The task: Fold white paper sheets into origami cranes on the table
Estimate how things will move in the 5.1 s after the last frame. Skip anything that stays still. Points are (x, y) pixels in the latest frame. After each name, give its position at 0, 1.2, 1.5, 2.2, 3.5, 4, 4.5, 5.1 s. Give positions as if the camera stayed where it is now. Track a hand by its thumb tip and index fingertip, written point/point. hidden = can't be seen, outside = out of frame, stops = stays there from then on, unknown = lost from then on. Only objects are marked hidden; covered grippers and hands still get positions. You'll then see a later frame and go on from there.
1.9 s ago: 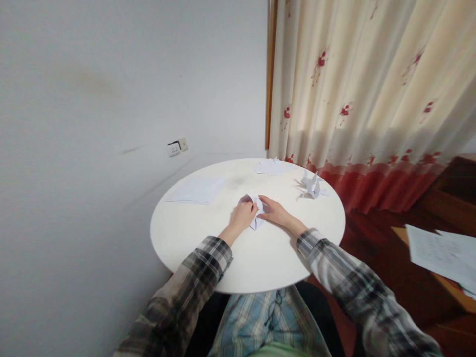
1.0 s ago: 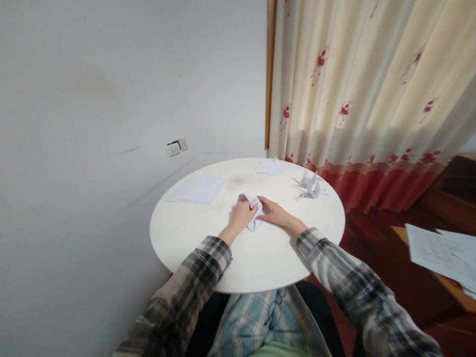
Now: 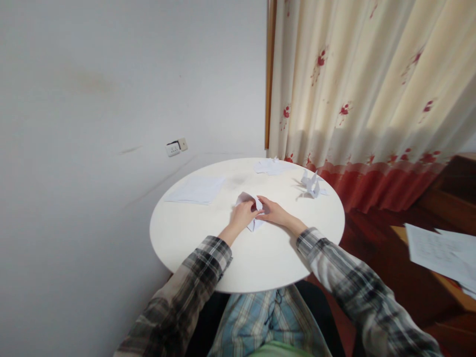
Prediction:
left hand: (262, 209)/(257, 206) (257, 208)/(256, 209) (256, 207)/(255, 209) (255, 206)/(255, 208) (255, 206)/(253, 206) (255, 206)/(254, 208) (253, 205)/(253, 206) (251, 203)/(250, 205)

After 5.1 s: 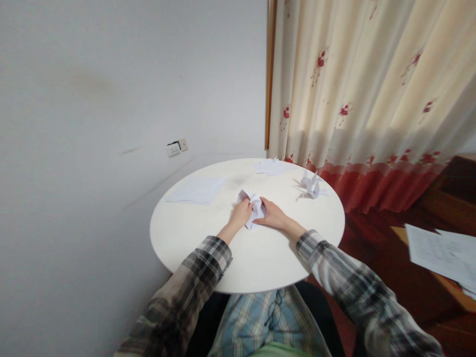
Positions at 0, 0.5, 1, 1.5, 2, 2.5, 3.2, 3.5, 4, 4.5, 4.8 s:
left hand: (252, 204)/(251, 205) (253, 207)/(251, 206) (251, 207)/(250, 202) (249, 205)/(248, 204) (254, 209)/(253, 203) (257, 208)/(257, 205) (261, 206)/(260, 211) (261, 206)/(264, 205) (261, 207)/(260, 216) (262, 211)/(264, 217) (262, 209)/(262, 213)
right hand: (254, 223)/(258, 198) (256, 218)/(261, 196) (254, 224)/(259, 197) (254, 223)/(258, 198) (257, 218)/(257, 197) (262, 212)/(260, 203) (262, 211)/(260, 204) (262, 211)/(261, 205) (264, 209)/(262, 206) (265, 208)/(266, 210) (264, 206)/(266, 212)

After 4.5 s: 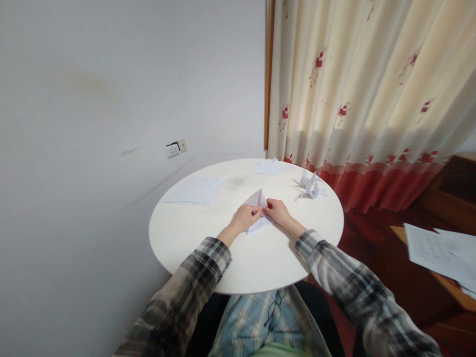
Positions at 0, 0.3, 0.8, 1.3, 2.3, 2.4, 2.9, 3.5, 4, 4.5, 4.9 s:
left hand: (261, 211)/(263, 217) (261, 210)/(262, 214) (260, 206)/(255, 191) (259, 207)/(260, 208) (255, 200)/(255, 202) (254, 200)/(254, 198) (251, 209)/(250, 206) (251, 206)/(248, 205) (251, 205)/(245, 206) (255, 208)/(251, 205) (258, 212)/(254, 206)

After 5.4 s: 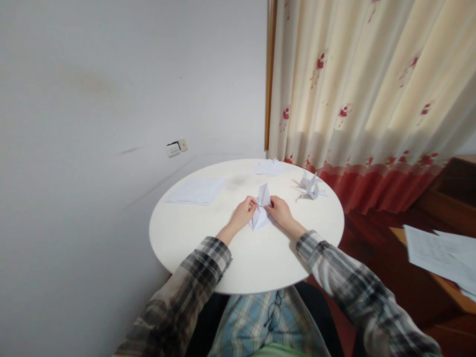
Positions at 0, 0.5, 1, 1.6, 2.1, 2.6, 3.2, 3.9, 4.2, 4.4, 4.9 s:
left hand: (255, 206)/(256, 205) (258, 213)/(261, 210) (261, 214)/(262, 212) (265, 221)/(265, 213) (263, 219)/(259, 200) (256, 212)/(255, 207) (258, 213)/(252, 211) (259, 213)/(253, 214) stops

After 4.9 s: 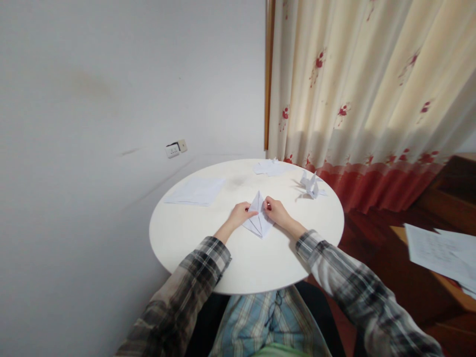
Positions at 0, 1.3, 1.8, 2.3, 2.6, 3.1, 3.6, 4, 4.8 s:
left hand: (258, 213)/(253, 215) (260, 207)/(257, 209) (261, 205)/(263, 205) (260, 202)/(262, 203) (256, 200)/(259, 203) (257, 200)/(258, 202) (255, 201)/(257, 203) (254, 203)/(254, 204) (251, 210)/(249, 205)
right hand: (268, 210)/(266, 210) (259, 209)/(264, 212) (259, 209)/(263, 212) (259, 210)/(260, 209) (258, 210)/(261, 212) (258, 209)/(261, 210) (263, 200)/(267, 204) (264, 201)/(266, 204) (270, 208)/(266, 204)

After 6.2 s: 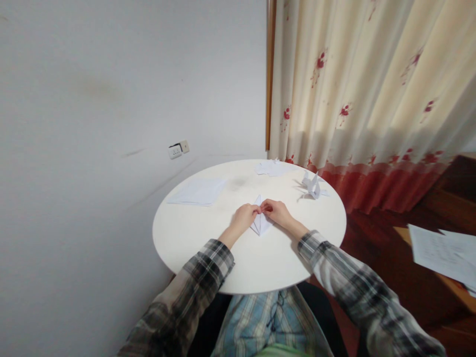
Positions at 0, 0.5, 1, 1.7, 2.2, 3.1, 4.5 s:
partly folded white origami paper: (260, 216) (261, 216) (262, 217) (263, 218) (260, 210) (254, 199) (260, 208)
left hand: (256, 213)/(261, 213) (256, 212)/(260, 209) (259, 212)/(261, 207) (269, 223)/(267, 208) (259, 214)/(260, 206) (248, 199)/(253, 200) (256, 207)/(253, 202)
right hand: (266, 212)/(260, 210) (267, 211)/(261, 208) (266, 212)/(262, 207) (267, 209)/(264, 206) (269, 206)/(268, 205) (270, 200)/(270, 198) (270, 207)/(265, 203)

